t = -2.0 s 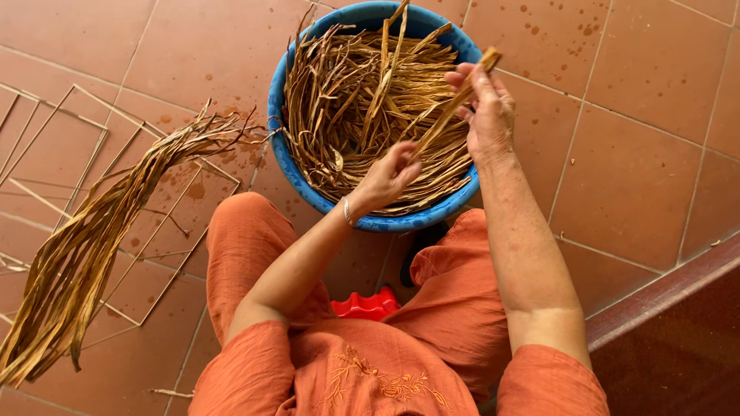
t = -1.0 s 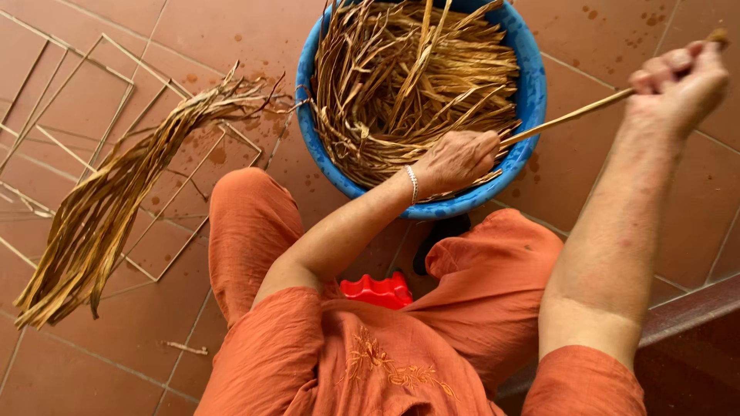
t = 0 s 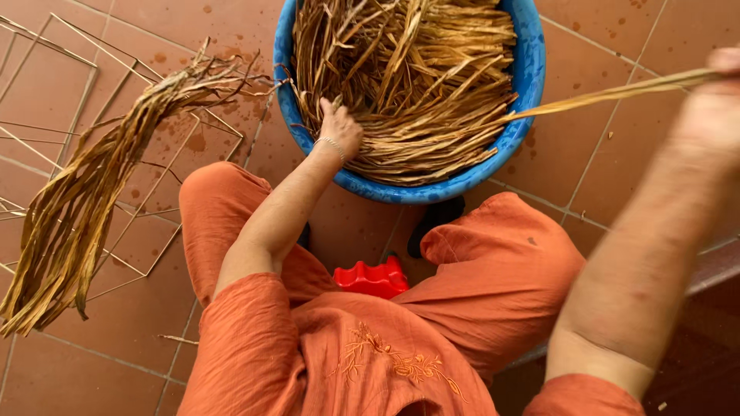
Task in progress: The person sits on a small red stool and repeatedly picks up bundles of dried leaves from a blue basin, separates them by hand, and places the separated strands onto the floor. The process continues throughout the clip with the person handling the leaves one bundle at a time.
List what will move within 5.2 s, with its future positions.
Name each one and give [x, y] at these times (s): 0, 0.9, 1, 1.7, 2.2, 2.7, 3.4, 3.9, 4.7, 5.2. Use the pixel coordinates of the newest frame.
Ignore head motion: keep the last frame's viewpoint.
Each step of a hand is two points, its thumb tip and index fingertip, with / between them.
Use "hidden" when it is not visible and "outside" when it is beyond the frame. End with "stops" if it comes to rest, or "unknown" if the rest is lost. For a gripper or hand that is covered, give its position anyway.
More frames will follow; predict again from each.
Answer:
bundle of dried leaf strands: [543, 110] [517, 129] [519, 126] [536, 110] [549, 122] [542, 130] [533, 141] [532, 134] [546, 107] [560, 134]
left hand: [355, 134]/[354, 132] [487, 124]/[501, 95] [501, 123]/[514, 96] [518, 119]/[511, 119] [395, 139]/[390, 144] [361, 145]/[362, 143] [462, 87]/[463, 55] [503, 122]/[516, 93] [535, 112]/[527, 113] [400, 135]/[394, 141]
right hand: outside [562, 40]/[547, 45] [571, 36]/[559, 37] [653, 35]/[632, 37] outside outside/[716, 70] [610, 49]/[591, 59] [597, 28]/[584, 34] [671, 36]/[649, 39] outside

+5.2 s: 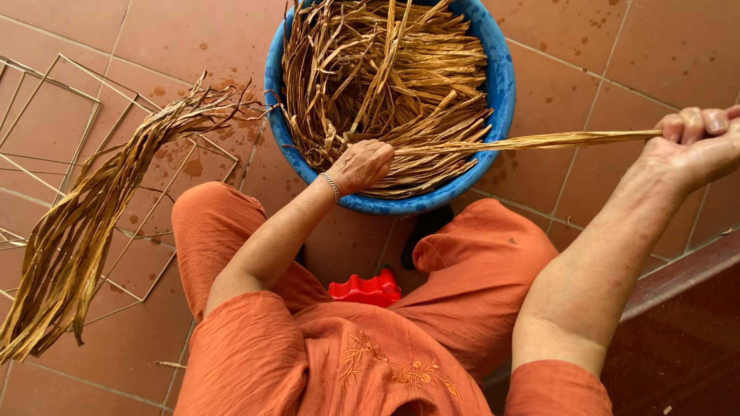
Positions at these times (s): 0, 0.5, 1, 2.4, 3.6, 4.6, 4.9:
bundle of dried leaf strands: [532, 142] [516, 153] [517, 133] [456, 107] [505, 110] [502, 155] [507, 165]
left hand: [385, 152]/[380, 158] [333, 155]/[332, 157] [373, 110]/[370, 78] [430, 97]/[431, 72] [440, 140]/[434, 144] [392, 129]/[396, 131] [403, 137]/[409, 126]
right hand: outside/[739, 117] outside/[736, 128] [630, 45]/[602, 53] [480, 39]/[469, 32] [650, 42]/[635, 43] [591, 72]/[572, 76] [591, 78]/[570, 85]

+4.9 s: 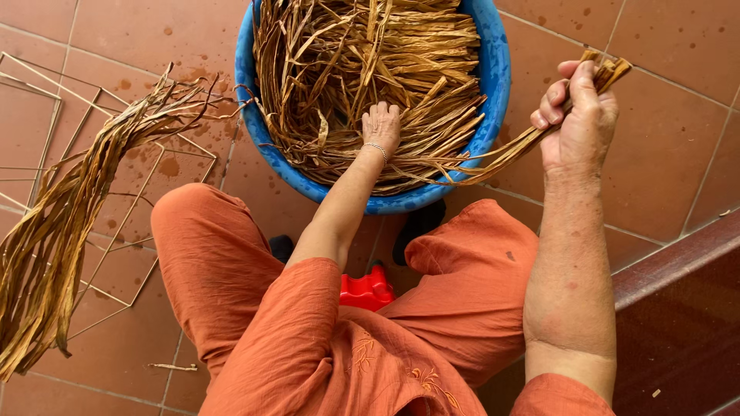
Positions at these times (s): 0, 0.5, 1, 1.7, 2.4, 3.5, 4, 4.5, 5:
bundle of dried leaf strands: [499, 159] [499, 161] [449, 141] [461, 124] [458, 123] [516, 139] [503, 138] [500, 161] [477, 137]
left hand: [391, 125]/[397, 113] [419, 30]/[422, 24] [422, 116]/[445, 80] [416, 122]/[431, 94] [464, 71]/[464, 75] [322, 143]/[319, 141] [400, 136]/[407, 120] [404, 100]/[398, 97] [418, 102]/[427, 93]
right hand: [591, 64]/[569, 72] [528, 61]/[514, 77] [478, 34]/[456, 34] [505, 18]/[496, 14] [500, 27]/[478, 39] [704, 81]/[675, 83] [616, 52]/[590, 57] [519, 62]/[515, 72] [515, 26]/[497, 29]

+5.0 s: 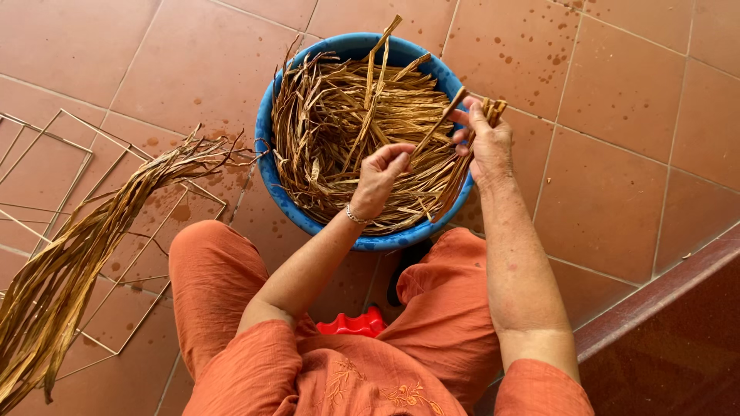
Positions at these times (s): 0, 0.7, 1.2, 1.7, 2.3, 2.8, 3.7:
bundle of dried leaf strands: [456, 183] [449, 175] [483, 166] [483, 178] [476, 191] [478, 195] [447, 163]
left hand: [406, 157]/[413, 150] [466, 126]/[464, 128] [428, 191]/[424, 193] [333, 190]/[335, 188] [393, 182]/[398, 175] [398, 164]/[394, 152] [436, 117]/[439, 108]
right hand: [476, 101]/[463, 104] [482, 103]/[467, 108] [625, 114]/[608, 114] [649, 132]/[648, 143] [546, 117]/[526, 124] [501, 121]/[504, 125] [445, 101]/[440, 100]

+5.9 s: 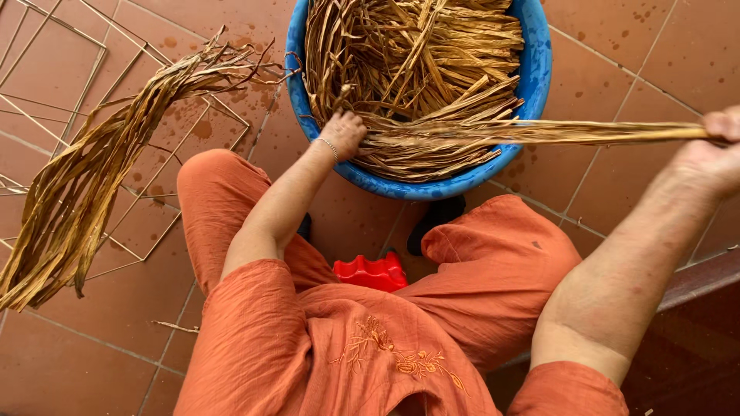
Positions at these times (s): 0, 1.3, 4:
bundle of dried leaf strands: [538, 132] [530, 137] [546, 99]
left hand: [362, 143]/[362, 129] [480, 100]/[492, 81] [393, 109]/[393, 107]
right hand: outside [609, 44]/[588, 39] [723, 20]/[713, 25]

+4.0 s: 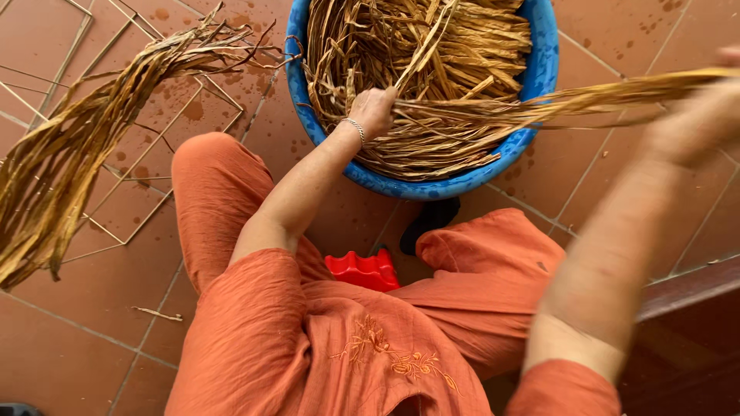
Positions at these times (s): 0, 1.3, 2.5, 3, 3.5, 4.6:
bundle of dried leaf strands: [549, 107] [422, 142] [396, 21] outside [345, 37] [53, 119]
left hand: [393, 105]/[393, 103] [378, 151]/[393, 132] unknown
right hand: [731, 42]/[722, 47] [441, 86]/[442, 92] [406, 86]/[409, 92] [471, 28]/[466, 37] [506, 36]/[500, 32] outside

